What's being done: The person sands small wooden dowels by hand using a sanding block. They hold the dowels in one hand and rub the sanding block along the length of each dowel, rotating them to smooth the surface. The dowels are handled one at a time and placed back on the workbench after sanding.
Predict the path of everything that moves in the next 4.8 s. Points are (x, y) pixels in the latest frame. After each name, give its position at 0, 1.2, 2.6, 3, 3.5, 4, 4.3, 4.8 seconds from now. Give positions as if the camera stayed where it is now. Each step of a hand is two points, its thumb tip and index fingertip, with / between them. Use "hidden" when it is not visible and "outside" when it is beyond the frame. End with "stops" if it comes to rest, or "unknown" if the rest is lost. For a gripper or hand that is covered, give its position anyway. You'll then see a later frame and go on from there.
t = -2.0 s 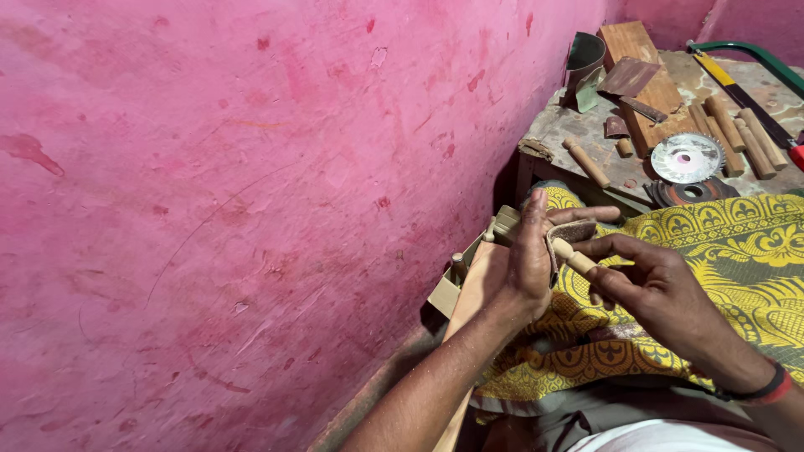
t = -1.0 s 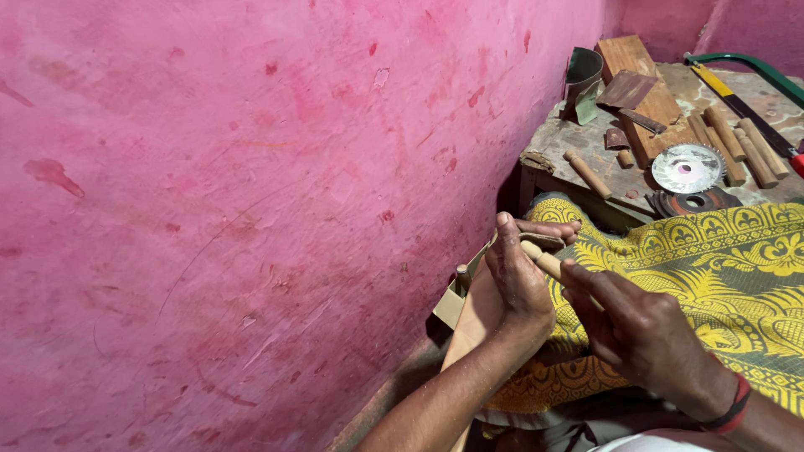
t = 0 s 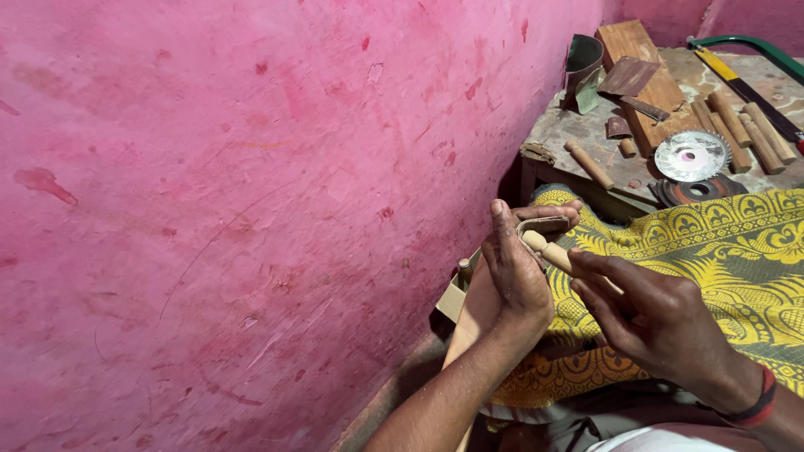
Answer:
wooden dowel with rounded knob head: (563, 260) (569, 269) (563, 271) (565, 274) (566, 273) (570, 274) (569, 278) (554, 275)
folded brown sandpaper with green backing: (531, 229) (537, 236) (536, 259) (539, 259) (537, 258) (540, 260) (537, 261) (530, 258)
left hand: (491, 205)/(561, 218) (512, 212)/(558, 215) (525, 228)/(527, 193) (527, 225)/(528, 191) (527, 225)/(531, 194) (529, 225)/(536, 194) (529, 228)/(529, 195) (523, 227)/(522, 198)
right hand: (588, 296)/(578, 256) (589, 279)/(576, 269) (573, 305)/(566, 275) (582, 289)/(575, 272) (588, 280)/(574, 272) (594, 278)/(578, 279) (589, 282)/(577, 275) (574, 306)/(568, 283)

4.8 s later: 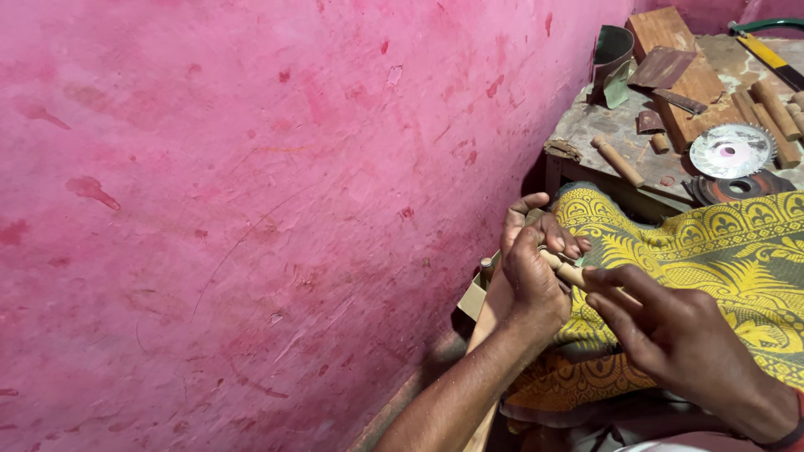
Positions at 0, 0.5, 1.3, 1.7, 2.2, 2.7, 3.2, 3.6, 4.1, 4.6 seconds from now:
wooden dowel with rounded knob head: (578, 276) (590, 271) (594, 278) (591, 277) (593, 280) (605, 282) (598, 280) (592, 281) (593, 277) (590, 284)
folded brown sandpaper with green backing: (553, 259) (569, 263) (564, 263) (568, 266) (564, 267) (565, 264) (564, 264) (564, 264) (559, 258) (562, 265)
left hand: (545, 226)/(544, 197) (551, 222)/(552, 193) (553, 227)/(555, 194) (558, 230)/(560, 196) (548, 225)/(550, 201) (554, 222)/(556, 184) (555, 226)/(557, 192) (556, 227)/(559, 193) (546, 225)/(544, 187) (547, 224)/(545, 195)
right hand: (599, 307)/(592, 284) (605, 304)/(602, 280) (621, 279)/(609, 273) (612, 299)/(603, 275) (610, 300)/(605, 274) (618, 292)/(598, 281) (625, 291)/(616, 278) (616, 303)/(607, 281) (609, 294)/(597, 274) (609, 299)/(602, 269)

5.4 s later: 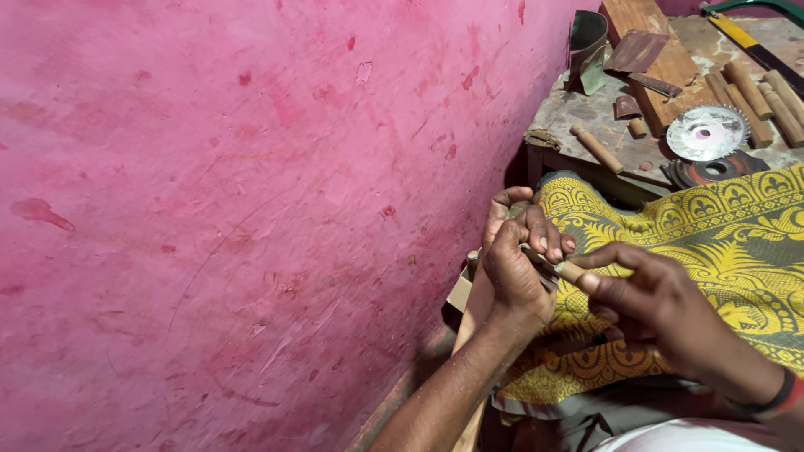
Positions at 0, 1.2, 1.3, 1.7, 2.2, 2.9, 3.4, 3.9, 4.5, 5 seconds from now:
wooden dowel with rounded knob head: (573, 274) (578, 272) (575, 270) (579, 275) (588, 280) (570, 270) (573, 264) (581, 254) (627, 230) (700, 216)
folded brown sandpaper with green backing: (541, 261) (553, 259) (551, 258) (545, 258) (546, 257) (534, 250) (547, 233) (550, 226) (571, 242) (649, 254)
left hand: (531, 226)/(531, 192) (535, 220)/(538, 194) (538, 219)/(540, 193) (535, 218)/(543, 189) (537, 222)/(543, 189) (526, 214)/(520, 189) (528, 213)/(543, 188) (535, 202)/(561, 180) (546, 198)/(566, 190) (486, 191)/(552, 175)
right hand: (592, 282)/(585, 276) (594, 298)/(590, 275) (590, 298)/(587, 276) (602, 279)/(589, 277) (601, 278)/(582, 281) (594, 277)/(580, 276) (590, 284)/(579, 268) (590, 276)/(583, 251) (608, 261)/(607, 263) (684, 253)/(647, 241)

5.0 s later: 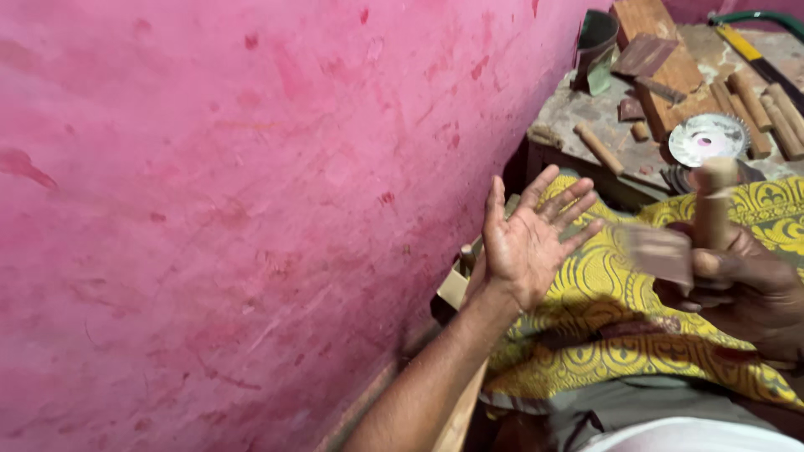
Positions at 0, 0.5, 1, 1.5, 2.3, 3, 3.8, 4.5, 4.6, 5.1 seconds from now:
wooden dowel with rounded knob head: (712, 216) (698, 209) (681, 222) (621, 249) (637, 283) (643, 266) (624, 264) (615, 268) (616, 270) (629, 260)
folded brown sandpaper with green backing: (657, 252) (618, 226) (592, 232) (567, 222) (564, 230) (569, 229) (568, 229) (565, 227) stops
left hand: (496, 181)/(562, 168) (517, 183)/(573, 180) (601, 226)/(594, 192) (616, 216)/(614, 213) (599, 220)/(636, 239) (618, 235)/(632, 241) (611, 227)/(635, 238) (612, 228)/(625, 236) (614, 231)/(625, 232) (609, 233)/(625, 204)
right hand: (694, 253)/(656, 239) (652, 239)/(651, 243) (632, 244)/(635, 249) (612, 262)/(610, 252) (658, 259)/(641, 312) (623, 273)/(627, 251) (622, 274)/(606, 254) (616, 266)/(593, 267) (618, 266)/(595, 269) (643, 247)/(609, 266)

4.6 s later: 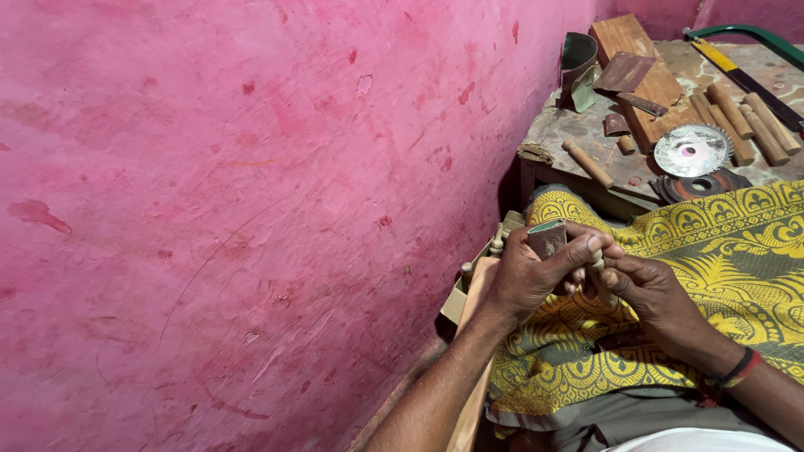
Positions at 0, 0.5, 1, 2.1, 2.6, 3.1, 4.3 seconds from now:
wooden dowel with rounded knob head: (602, 279) (612, 268) (617, 269) (592, 257) (597, 256) (601, 257) (612, 246)
folded brown sandpaper with green backing: (548, 240) (544, 236) (543, 235) (542, 245) (537, 232) (529, 232) (545, 262)
left hand: (591, 241)/(603, 242) (587, 244)/(601, 216) (592, 240)/(599, 216) (561, 217)/(584, 214) (570, 220)/(580, 203) (577, 228)/(576, 199) (533, 219)/(543, 219)
right hand: (604, 275)/(583, 278) (624, 255)/(594, 275) (632, 242)/(590, 279) (596, 273)/(583, 273) (609, 259)/(580, 273) (619, 255)/(580, 272) (631, 247)/(584, 260)

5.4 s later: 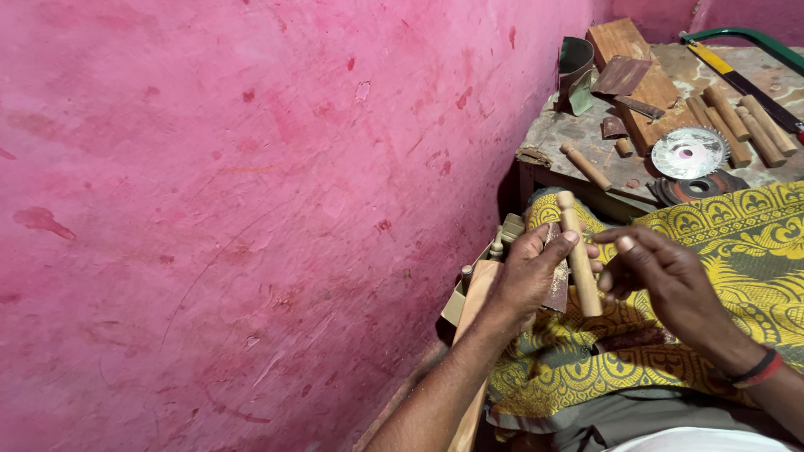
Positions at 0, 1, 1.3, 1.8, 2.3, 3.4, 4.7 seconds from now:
wooden dowel with rounded knob head: (579, 255) (574, 249) (552, 256) (547, 263) (574, 279) (537, 263) (538, 211)
folded brown sandpaper with green backing: (555, 274) (537, 271) (531, 265) (523, 261) (558, 302) (683, 215) hidden
left hand: (571, 235)/(582, 237) (514, 201)/(577, 220) (507, 216)/(560, 203) (466, 201)/(544, 197) (579, 236)/(614, 225) (501, 206)/(547, 237) (520, 208)/(547, 185)
right hand: (625, 245)/(595, 243) (626, 295)/(592, 241) (586, 286)/(560, 250) (579, 291)/(557, 252) (611, 251)/(591, 248) (661, 226)/(647, 212) (599, 170)/(628, 165)

